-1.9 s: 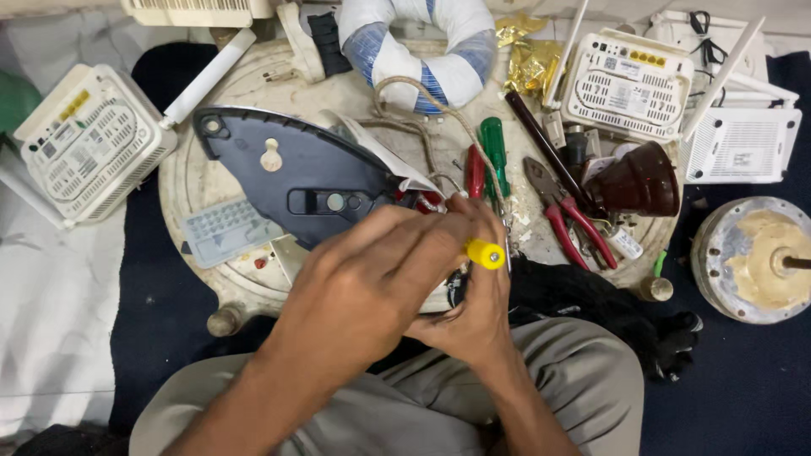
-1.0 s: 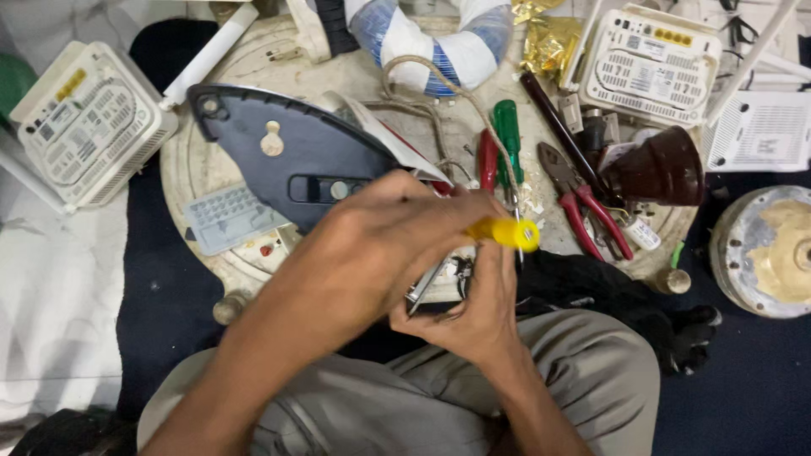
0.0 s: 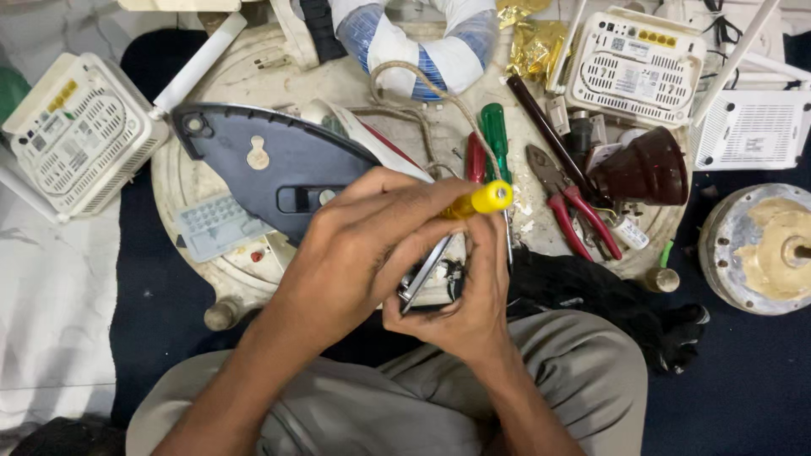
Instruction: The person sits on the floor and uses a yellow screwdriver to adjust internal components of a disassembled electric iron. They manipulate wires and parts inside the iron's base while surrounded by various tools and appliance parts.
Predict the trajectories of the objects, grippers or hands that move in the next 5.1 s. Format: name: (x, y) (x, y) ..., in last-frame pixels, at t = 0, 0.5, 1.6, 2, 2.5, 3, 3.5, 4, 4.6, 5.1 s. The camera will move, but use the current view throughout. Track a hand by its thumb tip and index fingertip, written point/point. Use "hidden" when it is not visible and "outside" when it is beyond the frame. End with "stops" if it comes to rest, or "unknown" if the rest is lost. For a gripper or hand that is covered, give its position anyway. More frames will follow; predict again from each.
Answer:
yellow screwdriver: (479, 201) (464, 204) (476, 216) (479, 209) (497, 226) (474, 225) hidden hidden hidden (453, 223)
left hand: (452, 238)/(463, 179) (433, 237)/(449, 186) (455, 250)/(464, 201) (447, 242)/(467, 202) (477, 250)/(519, 185) (472, 253)/(486, 205) (488, 238)/(485, 241) (473, 211)/(484, 224) (451, 202)/(443, 263) (440, 258)/(474, 235)
right hand: (391, 286)/(468, 207) (393, 291)/(466, 208) (383, 299)/(450, 227) (386, 303)/(461, 224) (378, 316)/(451, 222) (388, 300)/(463, 226) (421, 275)/(437, 235) (392, 291)/(445, 219) (386, 322)/(473, 239) (397, 288)/(470, 231)

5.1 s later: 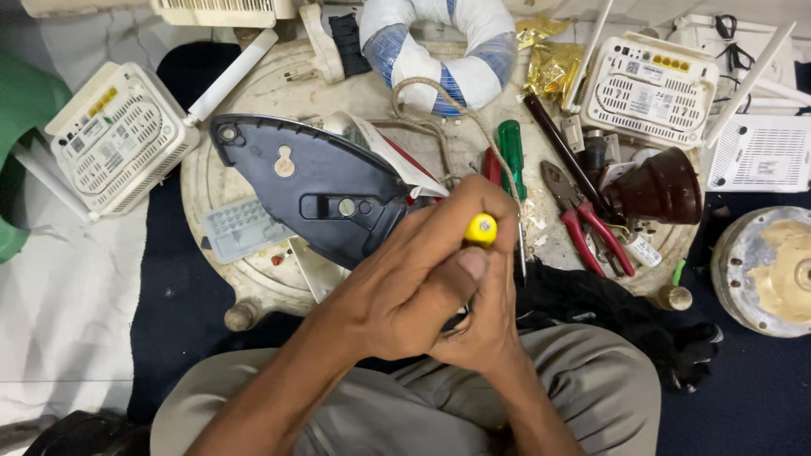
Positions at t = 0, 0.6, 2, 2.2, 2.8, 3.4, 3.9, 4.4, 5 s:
yellow screwdriver: (480, 231) (489, 222) (495, 214) (495, 213) (515, 232) (507, 210) (508, 221) (536, 222) (525, 224)
left hand: (467, 262)/(499, 242) (472, 247)/(486, 201) (456, 247)/(475, 205) (453, 239)/(475, 196) (439, 254)/(480, 203) (456, 239)/(468, 203) (451, 248)/(457, 215) (447, 245)/(443, 210) (458, 271)/(436, 212)
right hand: (417, 293)/(490, 241) (406, 311)/(476, 229) (408, 300)/(489, 216) (403, 298)/(491, 216) (406, 295)/(496, 211) (405, 307)/(516, 208) (472, 286)/(494, 205) (498, 231)/(514, 207) (487, 233)/(503, 208)

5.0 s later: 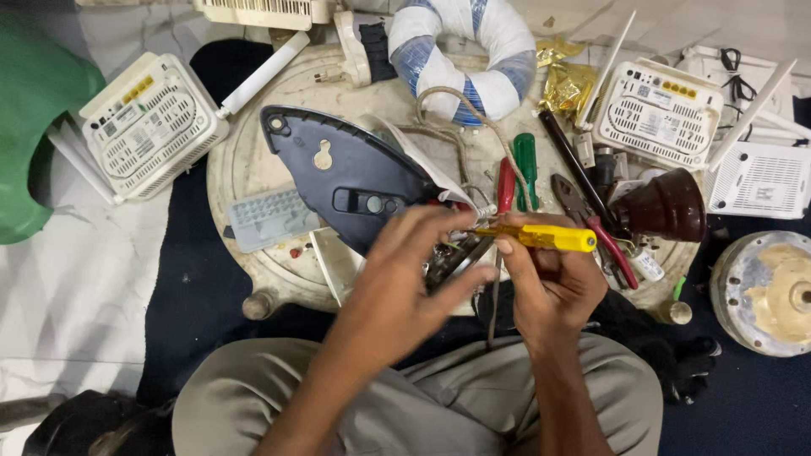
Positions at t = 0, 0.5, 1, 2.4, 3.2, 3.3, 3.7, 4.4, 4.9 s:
yellow screwdriver: (542, 236) (546, 238) (563, 232) (543, 223) (555, 231) (556, 225) (553, 227) (556, 227) (558, 236)
left hand: (482, 276)/(465, 218) (490, 276)/(456, 215) (485, 260)/(463, 229) (460, 241)/(464, 221) stops
right hand: (506, 242)/(523, 220) (513, 245)/(525, 259) (532, 242)/(524, 223) (523, 241)/(589, 203) (518, 241)/(599, 207) (523, 240)/(593, 203) (526, 242)/(586, 201) (534, 241)/(600, 192) (525, 245)/(589, 215)

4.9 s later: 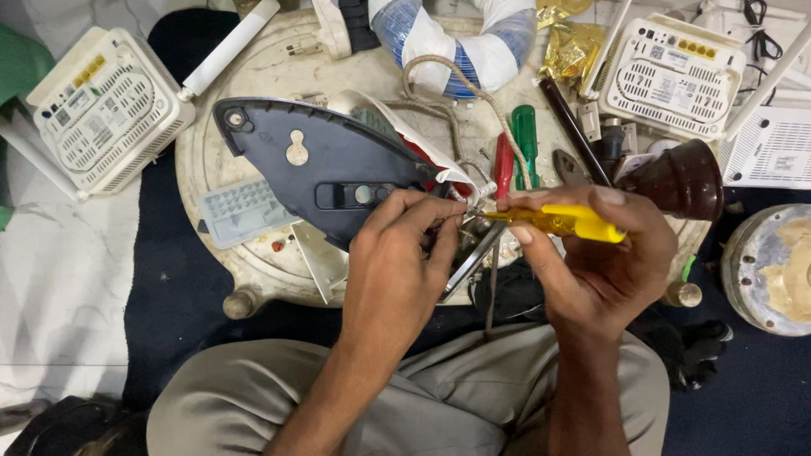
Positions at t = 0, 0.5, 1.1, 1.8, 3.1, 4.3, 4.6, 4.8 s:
yellow screwdriver: (561, 222) (564, 221) (568, 228) (578, 242) (625, 264) (556, 293) (585, 287) (591, 292)
disassembled electric iron: (355, 181) (353, 184) (352, 184) (358, 187) (368, 182) (372, 186) stops
left hand: (453, 223)/(457, 203) (451, 222)/(455, 205) (452, 222)/(458, 205) (457, 233)/(462, 211) (469, 246)/(476, 225) (463, 256)/(477, 236) (458, 262)/(480, 234) (457, 261)/(475, 233)
right hand: (523, 231)/(598, 197) (526, 226)/(566, 210) (530, 229)/(544, 206) (662, 244)/(530, 254) (712, 244)/(620, 263) (607, 253)/(535, 299) (618, 246)/(565, 296) (606, 258)/(576, 304)

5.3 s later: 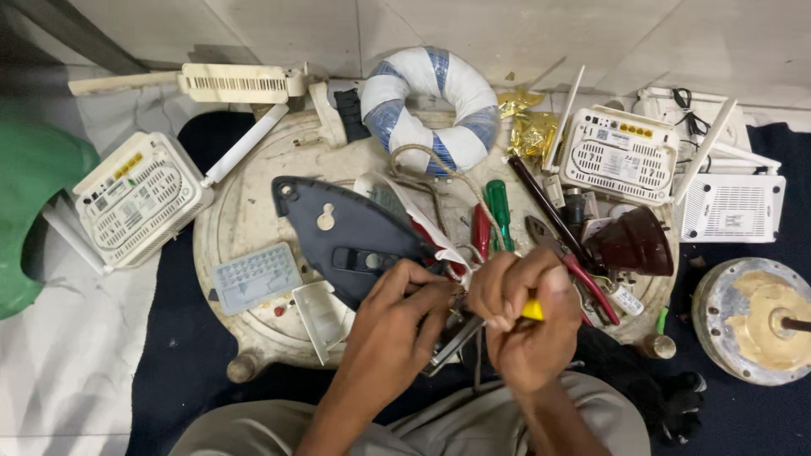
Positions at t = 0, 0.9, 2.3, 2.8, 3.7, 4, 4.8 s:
yellow screwdriver: (528, 309) (560, 322) (544, 284) (521, 295) (491, 293) (472, 286) (470, 287)
left hand: (442, 308)/(450, 290) (440, 312)/(455, 294) (437, 294)/(440, 278) (434, 293)/(437, 278) (471, 316)/(465, 251) (459, 307)/(468, 266) (453, 312)/(457, 269)
right hand: (563, 268)/(520, 302) (557, 294)/(560, 330) (587, 317)/(539, 294) (536, 340)/(512, 297) (476, 311)/(484, 279) (467, 313)/(480, 274) (429, 349)/(450, 259)

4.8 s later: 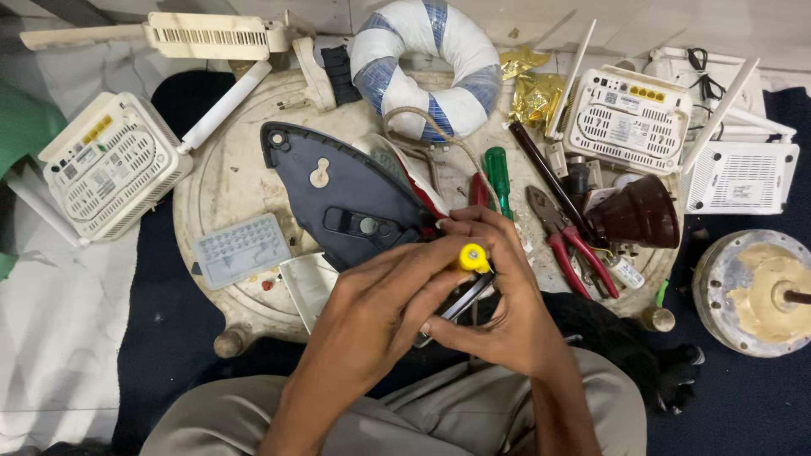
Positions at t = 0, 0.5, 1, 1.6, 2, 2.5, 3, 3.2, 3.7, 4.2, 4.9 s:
yellow screwdriver: (471, 258) (482, 273) (477, 275) (429, 225) (477, 261) (501, 267) (483, 269) (511, 278) (451, 272) (440, 240) (450, 243)
left hand: (453, 286)/(458, 239) (474, 289)/(457, 254) (458, 299)/(466, 255) (441, 270)/(447, 232) (457, 290)/(461, 247) (476, 281)/(470, 247) (456, 288)/(469, 245) (473, 294)/(476, 252) (464, 278)/(438, 261) (448, 269)/(452, 211) (465, 271)/(462, 209)
right hand: (425, 324)/(448, 228) (417, 333)/(438, 240) (419, 322)/(445, 247) (423, 325)/(456, 266) (431, 334)/(458, 242) (413, 338)/(444, 293) (424, 331)/(449, 246) (412, 340)/(428, 295) (419, 328)/(463, 238) (421, 320)/(457, 232) (420, 328)/(453, 240)

